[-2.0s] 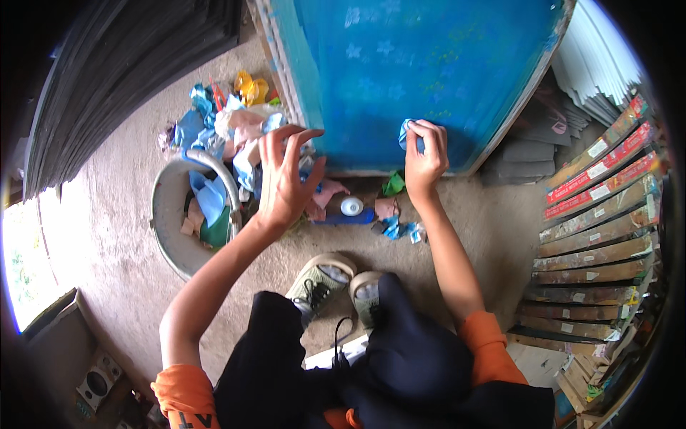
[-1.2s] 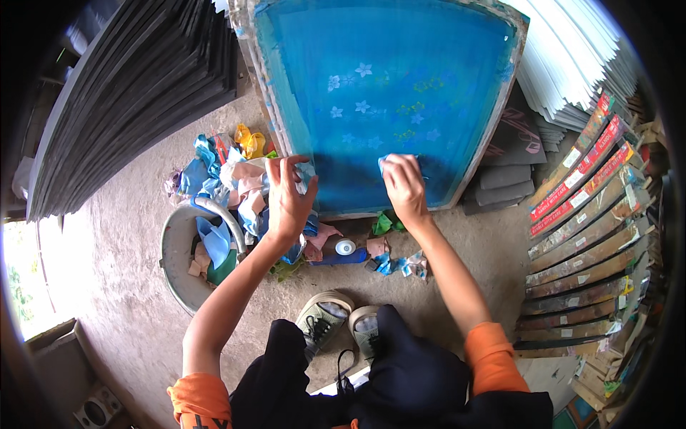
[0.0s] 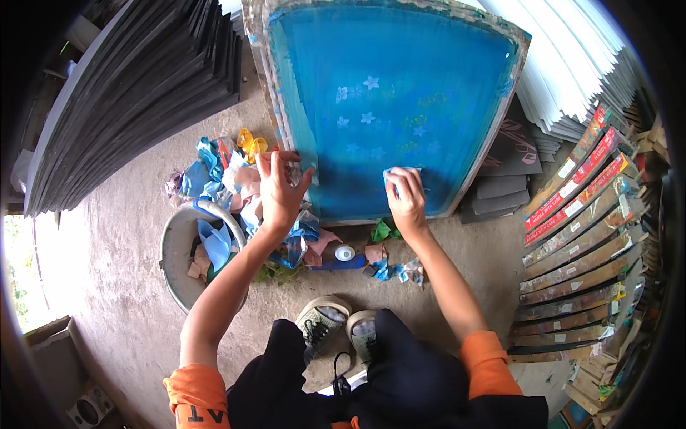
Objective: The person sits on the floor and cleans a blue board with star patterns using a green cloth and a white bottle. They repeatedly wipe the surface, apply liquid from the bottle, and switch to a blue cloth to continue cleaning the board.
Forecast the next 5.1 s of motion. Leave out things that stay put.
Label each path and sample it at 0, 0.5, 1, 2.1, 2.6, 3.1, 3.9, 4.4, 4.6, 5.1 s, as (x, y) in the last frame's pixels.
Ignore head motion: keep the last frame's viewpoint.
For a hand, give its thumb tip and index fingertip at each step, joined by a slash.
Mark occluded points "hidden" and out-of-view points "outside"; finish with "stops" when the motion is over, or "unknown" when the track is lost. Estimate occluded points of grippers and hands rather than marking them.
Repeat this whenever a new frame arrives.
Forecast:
small light blue cloth: (396, 176) (388, 175) (384, 180) (395, 174) (388, 192) (417, 199) (407, 223) (410, 221) (406, 221) (386, 191)
left hand: (309, 176)/(293, 161) (320, 190)/(305, 159) (326, 204)/(312, 164) (333, 208)/(313, 167) (333, 207)/(314, 165) (331, 209)/(310, 166) (331, 208)/(312, 166) (333, 211)/(319, 169) (327, 215)/(316, 173) (323, 219)/(319, 179)
right hand: (390, 181)/(389, 176) (388, 178)/(387, 173) (384, 182)/(383, 178) (384, 180)/(380, 177) (395, 184)/(396, 182) (430, 194)/(432, 192) (410, 196)/(422, 191) (406, 220)/(420, 213) (407, 216)/(412, 216) (388, 182)/(393, 181)

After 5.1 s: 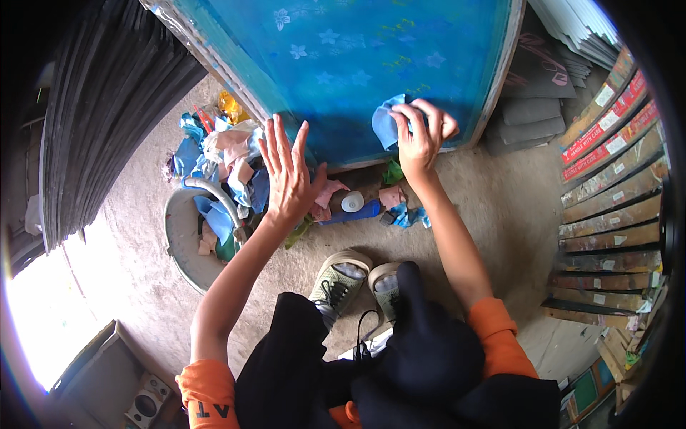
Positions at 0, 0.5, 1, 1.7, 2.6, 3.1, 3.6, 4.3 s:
small light blue cloth: (388, 121) (374, 103) (389, 91) (209, 421) (235, 381) (402, 208) (400, 184) (377, 195)
left hand: (322, 164)/(303, 121) (325, 163)/(308, 121) (331, 168)/(311, 121) (203, 349)/(145, 206) (219, 327)/(178, 242) (280, 221)/(269, 172) (367, 213)/(353, 182) (368, 221)/(354, 201)
right hand: (390, 110)/(395, 108) (382, 95)/(386, 91) (399, 74)/(401, 68) (136, 369)/(97, 328) (237, 397)/(223, 298) (413, 161)/(412, 147) (404, 174)/(404, 171) (377, 190)/(376, 182)

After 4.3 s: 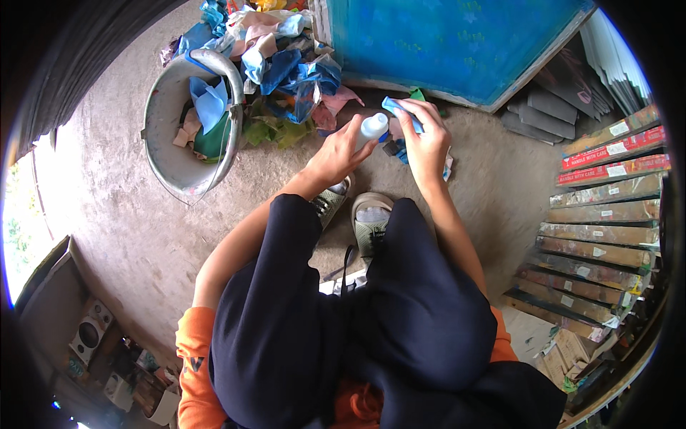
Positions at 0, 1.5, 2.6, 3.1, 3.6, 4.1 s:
small light blue cloth: (401, 113) (388, 122) (434, 56) (421, 51) (392, 39) (406, 55)
small white plastic bottle: (371, 129) (361, 130) (361, 116) stops
left hand: (374, 143)/(365, 120) (368, 142)/(359, 120) (334, 133)/(335, 99) (321, 71)/(324, 63) (328, 59)/(329, 52) (330, 45)/(329, 23)
right hand: (400, 110)/(400, 103) (399, 117)/(392, 111) (432, 59)/(438, 61) (415, 55)/(417, 53) (395, 47)/(393, 42) (401, 62)/(392, 56)

